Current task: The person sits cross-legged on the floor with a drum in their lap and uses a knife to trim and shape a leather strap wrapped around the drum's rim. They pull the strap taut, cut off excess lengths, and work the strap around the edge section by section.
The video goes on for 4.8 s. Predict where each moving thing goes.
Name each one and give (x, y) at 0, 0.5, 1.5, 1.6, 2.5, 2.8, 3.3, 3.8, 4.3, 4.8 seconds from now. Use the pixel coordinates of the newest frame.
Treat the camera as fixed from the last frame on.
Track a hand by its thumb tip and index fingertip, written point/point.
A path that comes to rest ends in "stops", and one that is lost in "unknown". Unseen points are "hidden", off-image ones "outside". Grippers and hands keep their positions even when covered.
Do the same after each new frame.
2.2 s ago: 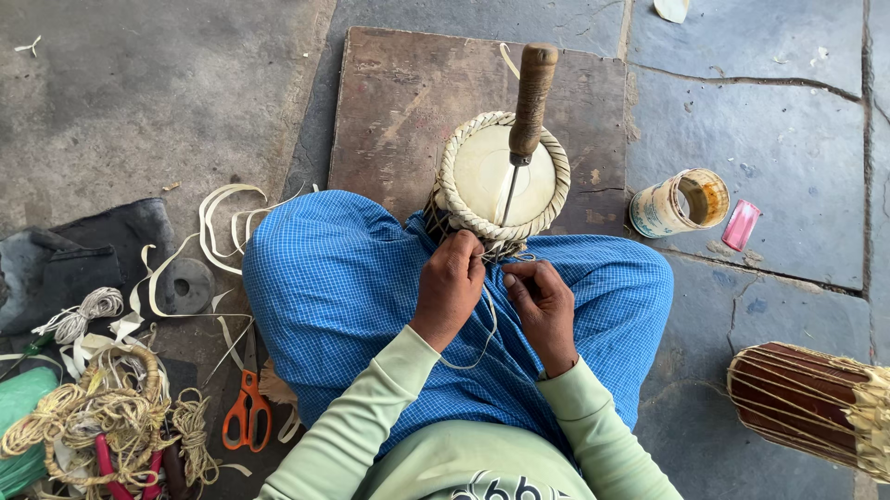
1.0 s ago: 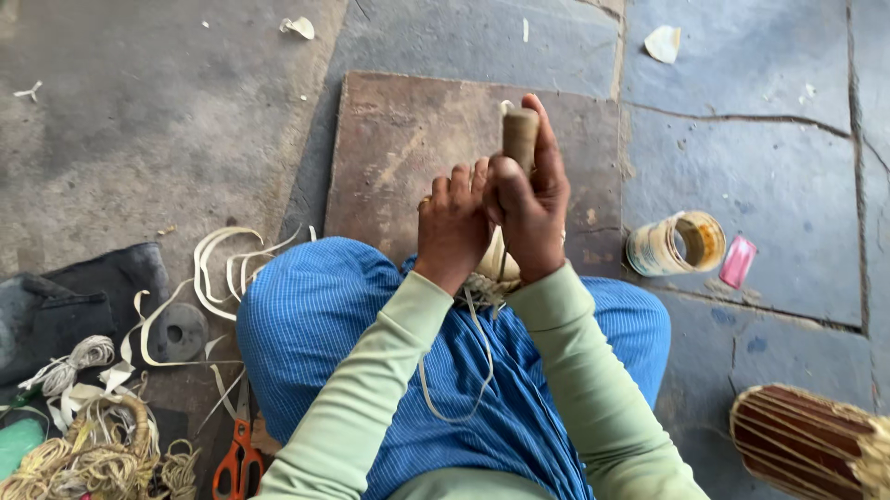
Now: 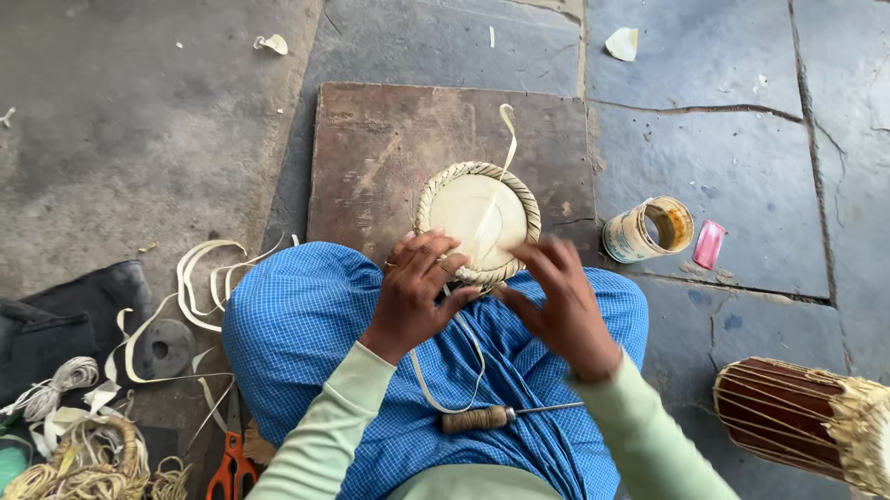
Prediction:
awl with wooden handle: (501, 415) (501, 415) (483, 431) (513, 415) (576, 169) (537, 151) (551, 227) (661, 396) (675, 379) (663, 451)
flat cream leather lacing strip: (503, 174) (496, 176) (540, 176) (575, 162) (595, 176) stops
left hand: (475, 288)/(464, 260) (477, 288)/(463, 267) (491, 247)/(486, 241) (493, 244)/(488, 238) (503, 255)/(499, 250) (503, 256)/(500, 249) (501, 247)/(491, 243) (498, 254)/(493, 250) (492, 261)/(488, 255) (489, 255)/(480, 257)
right hand: (502, 301)/(509, 267) (477, 256)/(490, 254) (483, 446)/(459, 411) (514, 421)/(470, 382) (678, 116)/(646, 95) (595, 97)/(585, 79) (569, 252)/(580, 232) (740, 458)/(674, 393) (732, 422)/(671, 364) outside/(683, 454)

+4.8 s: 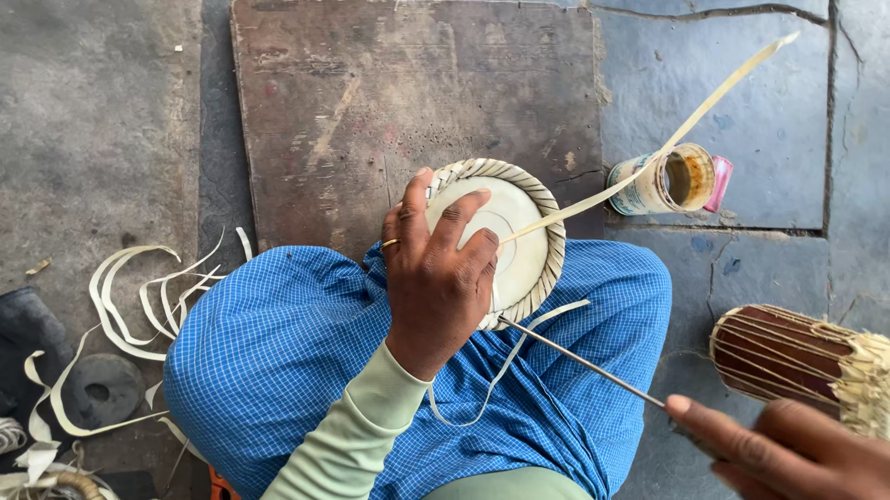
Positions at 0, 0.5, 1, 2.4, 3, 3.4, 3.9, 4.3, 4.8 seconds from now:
small hand drum with cream head and braided rim: (489, 242) (490, 233) (482, 222) (481, 225) (481, 225) (474, 217) (474, 212) (480, 207) (480, 208)
awl with wooden handle: (667, 410) (618, 402) (579, 362) (569, 419) (569, 419) (551, 385) (544, 369) (553, 368) (552, 364)
flat cream leather lacing strip: (654, 157) (654, 157) (654, 157) (579, 280) (521, 307) (478, 218) (465, 185) (469, 183) (464, 176)
left hand: (494, 244)/(484, 248) (495, 234)/(487, 234) (488, 225)/(481, 220) (544, 335)/(520, 309) (565, 375)/(563, 353) (470, 262)/(454, 260) (459, 260)/(446, 260) (476, 253)/(466, 251) (479, 249)/(461, 253)
right hand: (732, 472)/(687, 411) (643, 441)/(629, 389) (588, 418)/(579, 366) (603, 355)/(586, 352) (556, 357)/(544, 344) (542, 401)/(548, 331) (535, 396)/(522, 345) (544, 389)/(530, 340) (544, 387)/(531, 337)

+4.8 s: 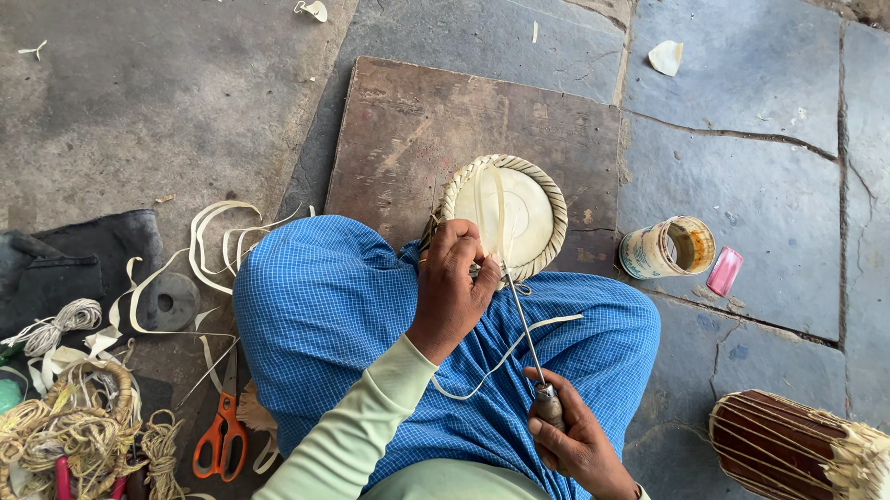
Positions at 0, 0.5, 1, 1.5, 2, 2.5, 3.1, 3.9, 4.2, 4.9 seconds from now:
awl with wooden handle: (542, 386) (543, 386) (583, 462) (541, 445) (541, 445) (541, 445) (541, 445) (541, 445) (541, 445) (695, 314)
flat cream leather lacing strip: (494, 187) (504, 204) (508, 205) (516, 197) (521, 313) (507, 286) (531, 335) (507, 309) (544, 314) (575, 303)
left hand: (495, 259)/(480, 260) (505, 268)/(493, 264) (496, 261)/(482, 250) (496, 252)/(487, 245) (495, 253)/(482, 244) (484, 245)/(469, 244) (495, 252)/(478, 226) (497, 250)/(487, 244) (508, 250)/(497, 243) (520, 244)/(506, 237)
right hand: (533, 418)/(529, 371) (534, 417)/(527, 370) (606, 497)/(588, 451) (502, 283)/(505, 270) (558, 372)/(557, 375) (500, 245)/(515, 246) (560, 384)/(570, 406) (495, 303)/(485, 317) (541, 359)/(550, 334) (778, 395)/(776, 341)

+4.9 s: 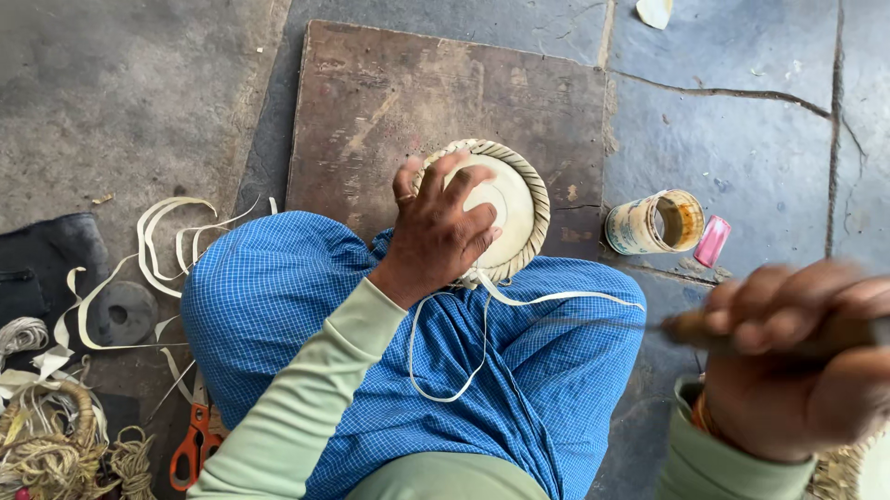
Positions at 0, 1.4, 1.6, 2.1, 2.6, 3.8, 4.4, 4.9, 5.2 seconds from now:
awl with wooden handle: (688, 329) (659, 422) (666, 435) (645, 446) (552, 428) (503, 384) (518, 384) stops
left hand: (500, 231)/(484, 225) (506, 233)/(493, 236) (502, 237)/(491, 243) (493, 241)/(485, 245) (493, 231)/(485, 227) (487, 227)/(472, 221) (490, 247)/(494, 240) (492, 243)/(500, 239) (495, 254)/(500, 249)
right hand: (771, 401)/(770, 341) (729, 484)/(687, 422) outside/(692, 426) outside/(681, 445) (570, 462)/(563, 423) (508, 413)/(499, 371) (536, 280)/(531, 259) (510, 264)/(508, 264) (522, 253)/(501, 267)

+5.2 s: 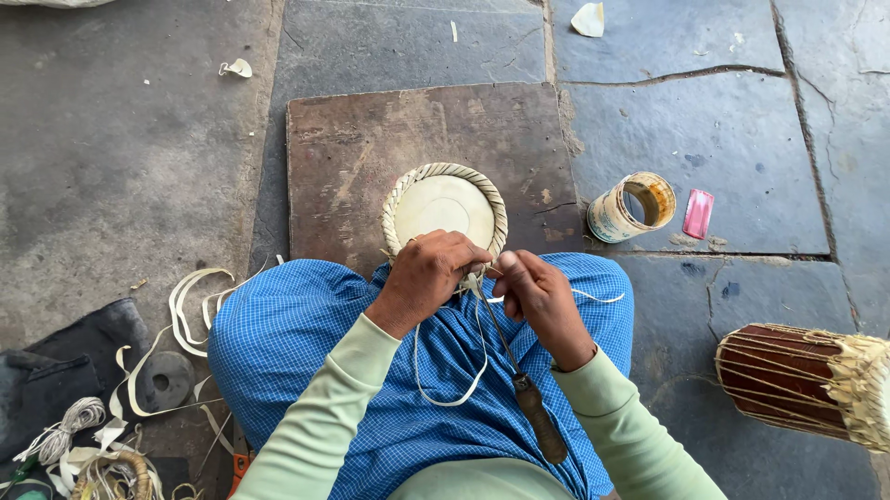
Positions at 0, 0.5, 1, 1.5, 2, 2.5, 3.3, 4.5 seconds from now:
small hand drum with cream head and braided rim: (445, 225) (445, 224) (445, 225) (452, 223) (456, 223) (454, 223) (451, 223) (465, 230)
awl with wooden handle: (520, 379) (520, 379) (520, 379) (517, 365) (524, 368) (524, 378) (524, 378) (549, 396)
left hand: (481, 265)/(484, 259) (485, 255)/(493, 252) (464, 268)/(458, 261) (463, 261)/(456, 259) (466, 255)/(463, 250) (474, 254)/(467, 254) (464, 271)/(461, 247) (471, 289)/(481, 274)
right hand: (506, 259)/(492, 276) (495, 278)/(498, 272) (495, 308)/(498, 288) (499, 379)/(493, 349) (504, 377)/(498, 349) (508, 348)/(509, 312) (480, 258)/(486, 247) (551, 412)/(542, 410)

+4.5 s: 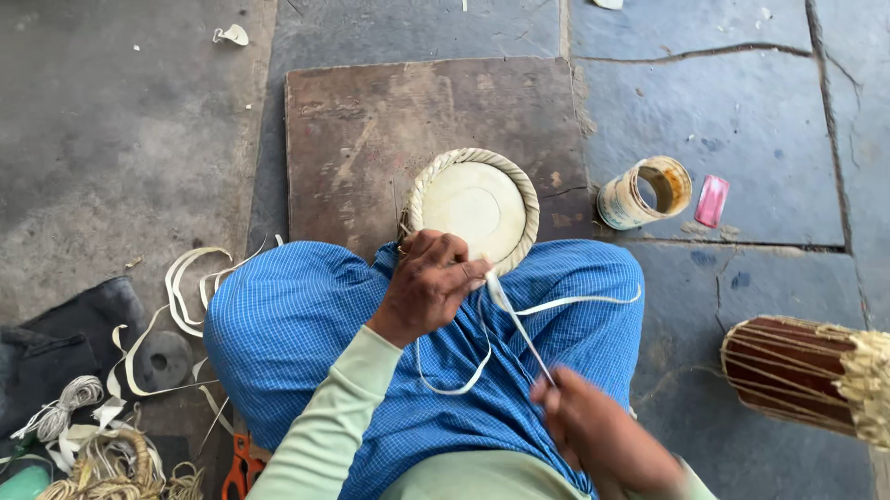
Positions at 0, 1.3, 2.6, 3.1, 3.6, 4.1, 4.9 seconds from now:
small hand drum with cream head and braided rim: (471, 214) (459, 254) (426, 201) (453, 192) (455, 190) (456, 190) (448, 186)
awl with wooden handle: (552, 383) (528, 419) (522, 399) (550, 286) (557, 289) (559, 291) (536, 253)
flat cream leather lacing strip: (563, 301) (577, 365) (493, 236) (518, 140) (510, 139) (509, 143) (490, 140)
left hand: (476, 275)/(487, 260) (466, 333)/(462, 310) (442, 189)/(422, 202) (470, 155)/(461, 159) (501, 193)/(473, 163) (505, 199)/(473, 165) (489, 172)/(448, 149)
right hand: (553, 400)/(544, 397) (493, 335)/(490, 344) (537, 419)/(526, 392) (558, 327)/(566, 281) (572, 336)/(577, 289) (573, 340)/(577, 291) (562, 290)/(561, 249)

